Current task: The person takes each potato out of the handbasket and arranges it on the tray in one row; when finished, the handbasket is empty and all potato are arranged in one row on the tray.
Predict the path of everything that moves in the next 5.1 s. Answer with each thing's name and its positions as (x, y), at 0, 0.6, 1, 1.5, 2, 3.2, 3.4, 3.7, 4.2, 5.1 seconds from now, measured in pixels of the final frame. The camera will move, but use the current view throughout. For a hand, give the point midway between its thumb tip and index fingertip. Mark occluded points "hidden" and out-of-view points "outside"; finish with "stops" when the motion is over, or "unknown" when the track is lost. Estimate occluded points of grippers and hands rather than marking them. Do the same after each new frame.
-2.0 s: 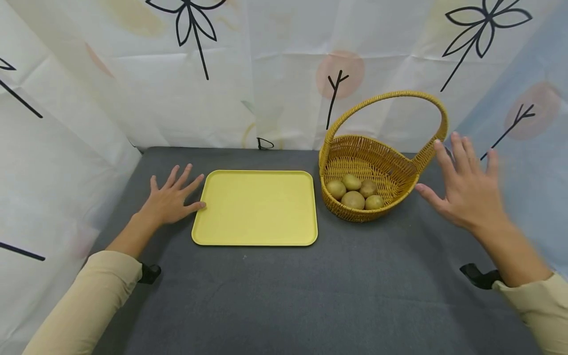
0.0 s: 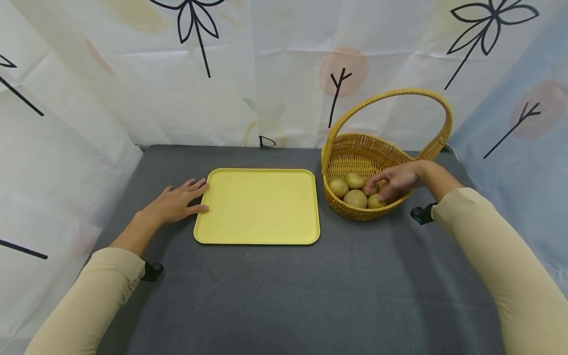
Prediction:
round yellowish potato: (376, 202) (376, 201) (376, 201) (372, 191) (338, 184) (224, 218) (218, 221) (212, 224) (208, 226) (203, 230)
right hand: (372, 198) (374, 199) (374, 200) (371, 187) (338, 181) (221, 216) (213, 221) (206, 224) (202, 229) (246, 222)

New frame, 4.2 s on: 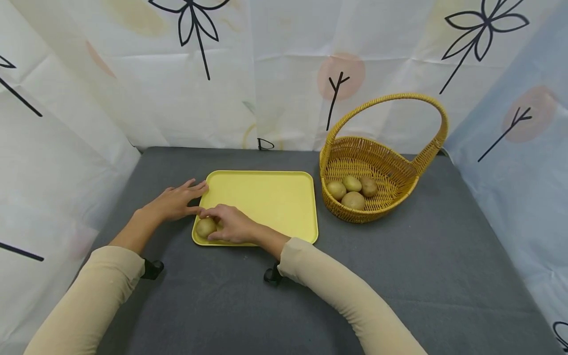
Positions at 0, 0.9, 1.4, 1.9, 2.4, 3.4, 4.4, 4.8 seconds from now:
darker brown potato: (368, 187) (368, 187) (368, 187) (368, 187) (368, 187) (370, 186) (361, 176) (320, 190)
right hand: (200, 230) (245, 223) (321, 191) (358, 167) (367, 175) (366, 183) (357, 173) (316, 189)

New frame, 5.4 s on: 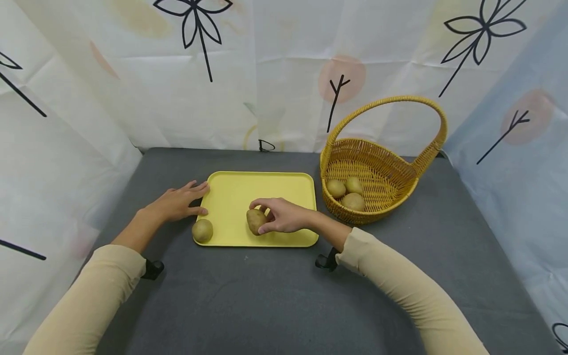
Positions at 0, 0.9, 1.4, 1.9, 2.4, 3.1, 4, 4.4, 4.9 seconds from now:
darker brown potato: (257, 221) (227, 229) stops
small yellowish potato: (354, 184) (354, 184) (354, 184) (354, 184) (354, 184) (354, 184) (353, 184) (358, 179) (350, 173)
right hand: (250, 222) (220, 229) (230, 228) (284, 219) (337, 190) (355, 176) (351, 184) (355, 178) (348, 171)

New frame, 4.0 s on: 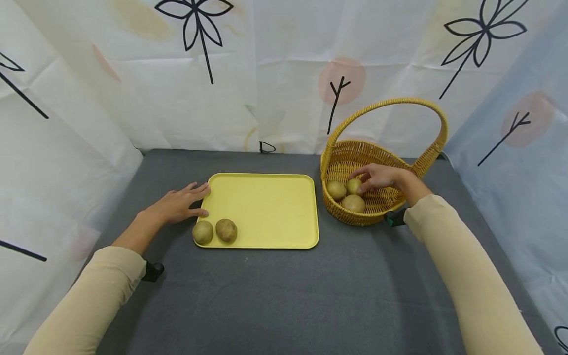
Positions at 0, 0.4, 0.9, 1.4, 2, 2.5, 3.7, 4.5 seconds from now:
small yellowish potato: (354, 185) (359, 181) (351, 175) (310, 199) (264, 227) (244, 234) stops
right hand: (352, 185) (356, 179) (349, 173) (307, 198) (259, 227) (239, 234) (332, 187) (351, 194)

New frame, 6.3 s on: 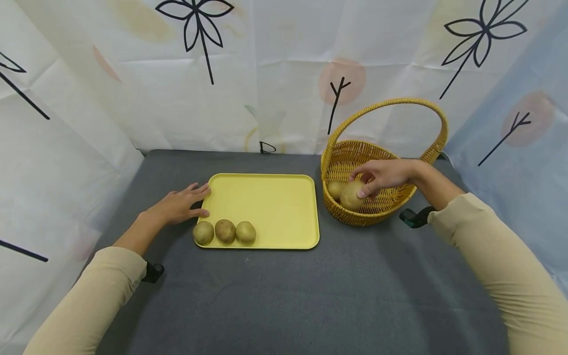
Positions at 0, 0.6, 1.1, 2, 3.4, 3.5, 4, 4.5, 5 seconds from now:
large tan potato: (353, 194) (316, 211) (279, 236) (265, 233) stops
right hand: (352, 189) (314, 209) (276, 233) (269, 224) (341, 177) (339, 180) (335, 186) stops

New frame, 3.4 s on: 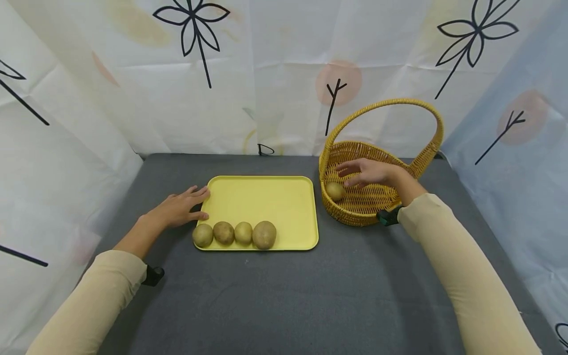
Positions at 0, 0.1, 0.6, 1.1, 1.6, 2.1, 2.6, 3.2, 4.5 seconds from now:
round yellowish potato: (335, 191) (335, 191) (335, 191) (334, 192) (335, 188) (337, 190) (308, 214) (284, 240) (285, 237)
right hand: (339, 178) (337, 180) (333, 186) (331, 191) (331, 187) (334, 188) (305, 216) (282, 242) (351, 225)

